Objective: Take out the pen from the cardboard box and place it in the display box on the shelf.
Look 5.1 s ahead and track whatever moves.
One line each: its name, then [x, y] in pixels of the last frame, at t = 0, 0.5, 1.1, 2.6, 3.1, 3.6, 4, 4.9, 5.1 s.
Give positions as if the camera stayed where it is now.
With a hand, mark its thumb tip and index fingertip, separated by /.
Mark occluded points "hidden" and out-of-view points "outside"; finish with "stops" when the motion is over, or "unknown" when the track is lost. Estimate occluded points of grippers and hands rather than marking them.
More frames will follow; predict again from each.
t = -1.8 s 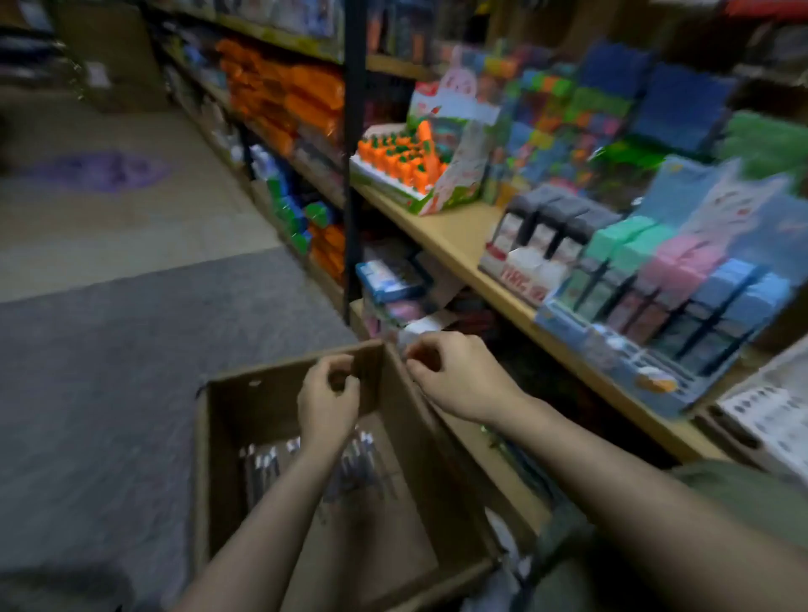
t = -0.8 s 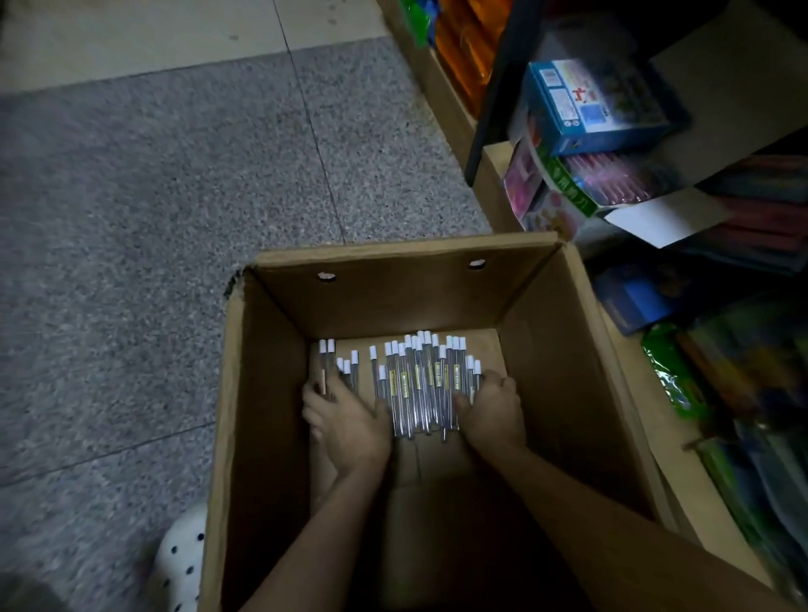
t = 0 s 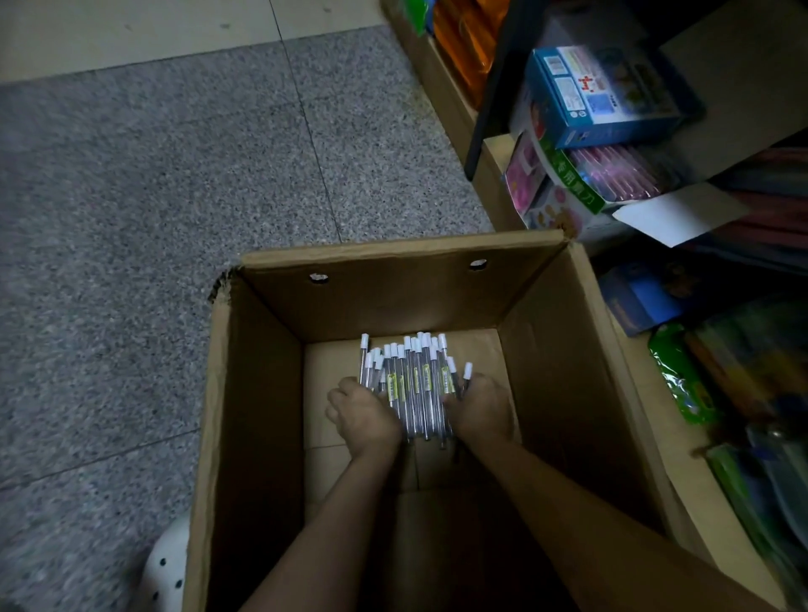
second bunch of white-capped pens: [420, 385] [439, 396] stops
small pile of white-capped pens: [403, 387] [415, 415] stops
left hand: [377, 394]/[354, 386] [366, 396]/[356, 382] outside unknown
right hand: [446, 395]/[459, 393] [468, 397]/[472, 402] outside unknown

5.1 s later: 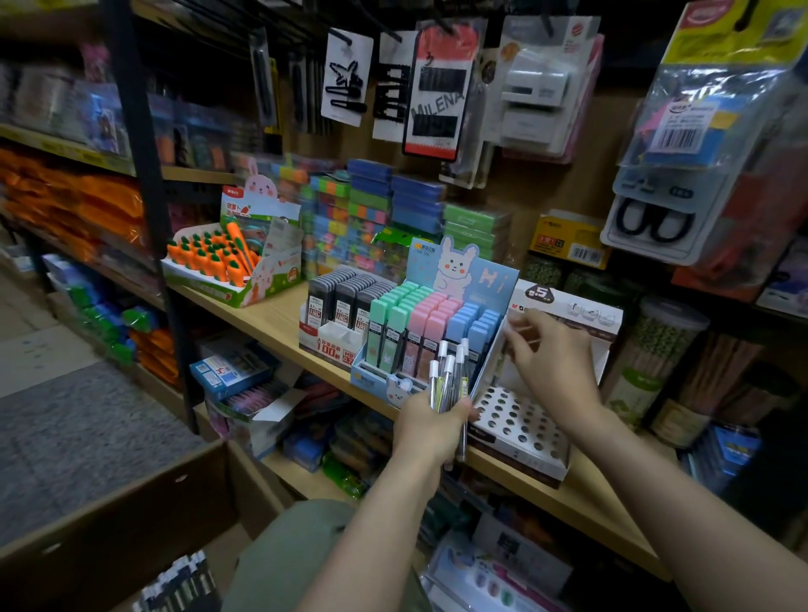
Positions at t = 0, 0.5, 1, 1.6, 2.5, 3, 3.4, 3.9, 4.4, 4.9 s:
bunch of white-capped pens: [448, 391] [451, 405] [427, 391] [422, 389] [421, 410] [429, 403] [430, 398] [444, 405] [412, 380] [428, 388]
white-capped pen 2: hidden [480, 379] [507, 347] [500, 351] hidden hidden hidden hidden hidden hidden
white-capped pen 3: hidden hidden hidden [458, 382] [510, 351] [501, 354] [495, 360] hidden hidden hidden
white-capped pen 4: hidden hidden hidden hidden hidden hidden hidden [464, 388] [525, 362] [507, 359]
left hand: [462, 392]/[471, 406] [486, 390]/[482, 395] [449, 376]/[460, 374] [470, 387]/[463, 385] [438, 388]/[439, 387] [451, 389]/[454, 372] [448, 383]/[456, 376] [461, 378]/[478, 380] [419, 368]/[439, 378] [438, 383]/[437, 388]
right hand: [508, 325]/[507, 320] [469, 351]/[472, 318] [508, 328]/[518, 297] [501, 339]/[507, 320] [514, 335]/[525, 302] [505, 335]/[512, 304] [496, 347]/[504, 320] [466, 353]/[467, 330] [528, 328]/[536, 299] [512, 339]/[523, 309]

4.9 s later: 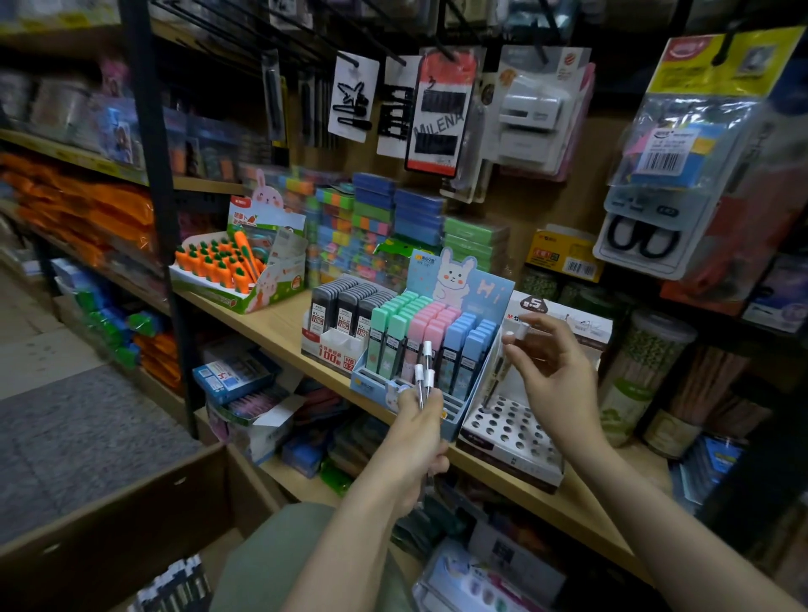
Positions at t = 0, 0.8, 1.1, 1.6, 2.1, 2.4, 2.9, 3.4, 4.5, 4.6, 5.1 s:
bunch of white-capped pens: [425, 394] [450, 402] [453, 402] [434, 407] [442, 418] [409, 412] [417, 412] [423, 417] [435, 400] [437, 400] hidden
white-capped pen 5: hidden hidden hidden [445, 375] [473, 372] [503, 367] [495, 374] [490, 375] [486, 378] [486, 379] hidden
white-capped pen 6: hidden hidden hidden hidden hidden hidden hidden hidden [444, 387] [448, 383] [483, 377]
left hand: [435, 389]/[435, 394] [457, 409]/[470, 406] [458, 408]/[473, 406] [450, 397]/[461, 390] [460, 393]/[477, 381] [424, 378]/[437, 368] [429, 389]/[441, 377] [434, 399]/[446, 382] [444, 408]/[458, 395] [450, 411]/[465, 400] [431, 389]/[449, 378]
right hand: [507, 348]/[517, 319] [499, 349]/[511, 324] [492, 348]/[496, 328] [494, 351]/[499, 336] [475, 343]/[482, 312] [510, 348]/[521, 317] [505, 352]/[518, 325] [493, 359]/[501, 332] [488, 362]/[489, 348] [493, 362]/[496, 343] [487, 355]/[491, 323]

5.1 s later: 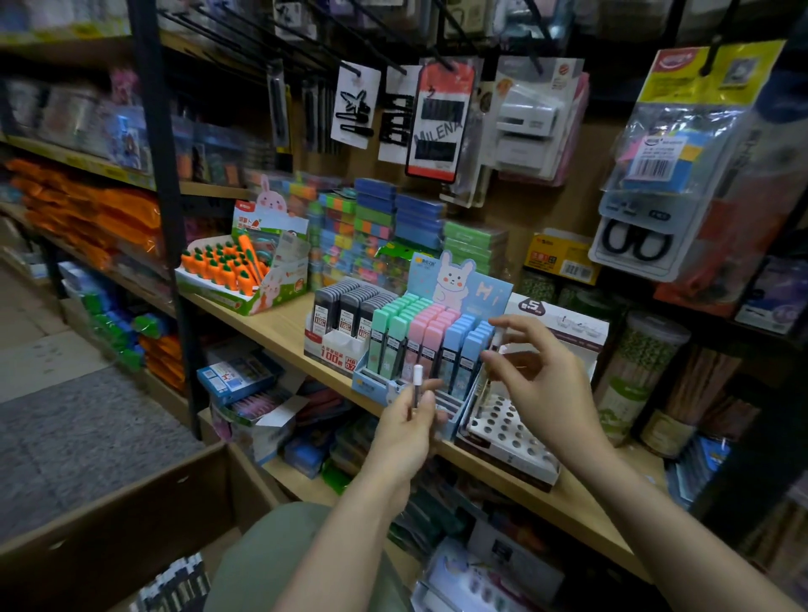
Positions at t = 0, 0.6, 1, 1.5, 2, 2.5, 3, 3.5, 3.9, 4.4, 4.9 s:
white-capped pen 7: [417, 410] [419, 418] [429, 413] [447, 406] [470, 401] [540, 353] [518, 367] [516, 367] [515, 369] hidden hidden
left hand: [431, 387]/[448, 377] [424, 394]/[440, 389] [447, 409]/[458, 406] [453, 401]/[468, 412] [470, 395]/[482, 385] [498, 413]/[474, 381] [500, 425]/[479, 397] [498, 425]/[477, 397] [496, 425]/[477, 398] [372, 401]/[370, 393] outside
right hand: [485, 354]/[488, 323] [491, 361]/[498, 328] [492, 369]/[502, 336] [492, 355]/[487, 340] [493, 363]/[499, 321] [545, 333]/[553, 305] [522, 345]/[527, 321] [515, 340]/[518, 332] [516, 346]/[515, 342] [419, 345]/[416, 341] [209, 543]/[201, 549]

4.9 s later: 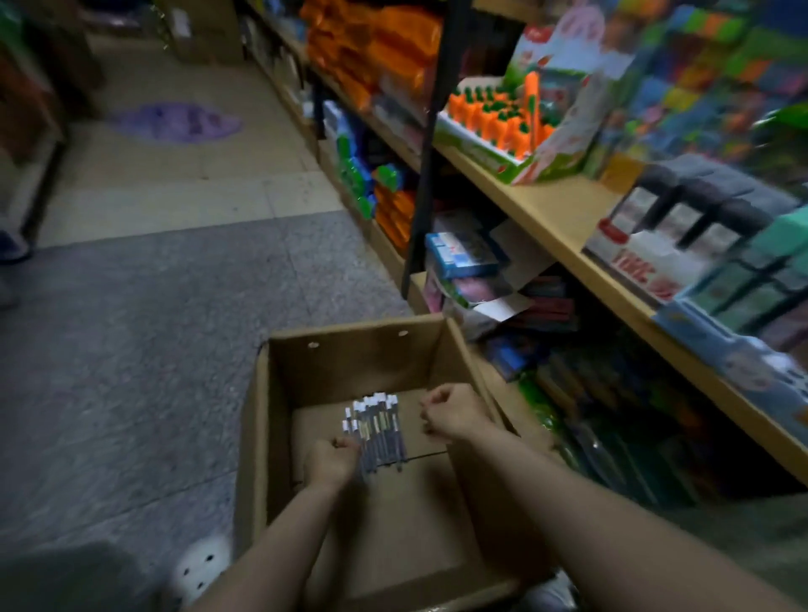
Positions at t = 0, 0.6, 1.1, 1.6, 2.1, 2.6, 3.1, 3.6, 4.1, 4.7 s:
second bunch of white-capped pens: [377, 432] [373, 425] [375, 424] [381, 424] [480, 336] [606, 296] [641, 278] outside outside outside
small pile of white-capped pens: [365, 438] [368, 425] [375, 425] [388, 433] [413, 449] stops
left hand: [354, 442]/[359, 457] [369, 436]/[346, 429] [361, 437]/[356, 432] [372, 434]/[374, 427] [481, 307]/[483, 331] [648, 284]/[638, 299] [687, 235]/[702, 248] outside outside outside
right hand: [423, 407]/[418, 410] [388, 417]/[405, 409] [388, 429]/[397, 425] [406, 418]/[405, 428] [510, 339]/[488, 351] [637, 307]/[600, 319] outside/[780, 283] outside outside outside

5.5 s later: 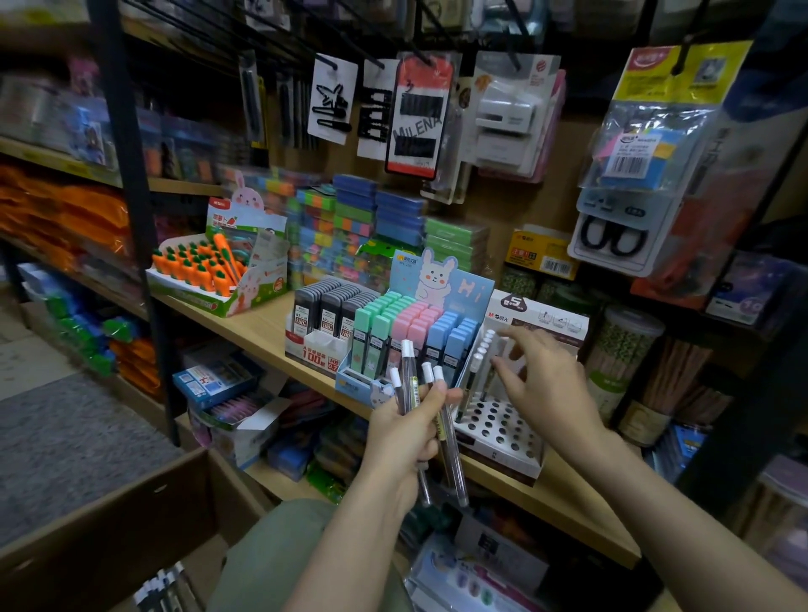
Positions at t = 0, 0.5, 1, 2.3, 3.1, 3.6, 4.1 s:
second bunch of white-capped pens: [423, 410] [429, 403] [422, 406] [409, 410] [398, 389] [399, 396] [407, 395]
white-capped pen 9: hidden [461, 421] [496, 365] [483, 375] hidden hidden hidden
white-capped pen 10: hidden hidden hidden [441, 414] [498, 364] [489, 373] [486, 376]
left hand: [442, 380]/[454, 390] [461, 380]/[463, 385] [440, 384]/[447, 384] [448, 391]/[440, 386] [418, 395]/[423, 397] [416, 392]/[432, 391] [424, 383]/[436, 372]
right hand: [494, 354]/[497, 331] [456, 361]/[450, 363] [496, 324]/[510, 317] [489, 354]/[492, 335] [497, 332]/[503, 316] [491, 344]/[498, 338] [487, 350]/[491, 347]

